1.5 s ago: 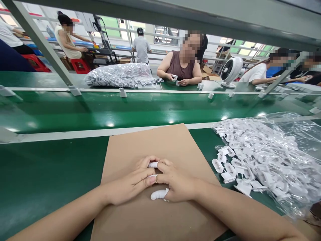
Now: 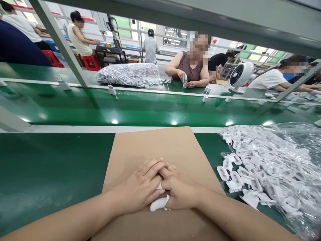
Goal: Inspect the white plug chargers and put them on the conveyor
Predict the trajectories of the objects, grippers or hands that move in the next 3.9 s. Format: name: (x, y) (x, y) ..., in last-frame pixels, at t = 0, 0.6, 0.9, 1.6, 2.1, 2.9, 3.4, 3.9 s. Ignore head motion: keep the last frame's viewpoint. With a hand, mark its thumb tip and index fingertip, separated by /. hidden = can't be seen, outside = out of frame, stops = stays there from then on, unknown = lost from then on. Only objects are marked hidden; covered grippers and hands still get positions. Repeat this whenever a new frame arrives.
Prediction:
left hand: (162, 188)/(166, 176) (167, 193)/(164, 175) (167, 190)/(164, 178) (164, 178)/(161, 175) (161, 178)/(165, 173) stops
right hand: (151, 214)/(154, 197) (155, 206)/(147, 180) (155, 210)/(146, 180) (157, 214)/(147, 188) (155, 218)/(151, 193) (156, 213)/(150, 192) (157, 210)/(151, 189) (157, 203)/(148, 183)

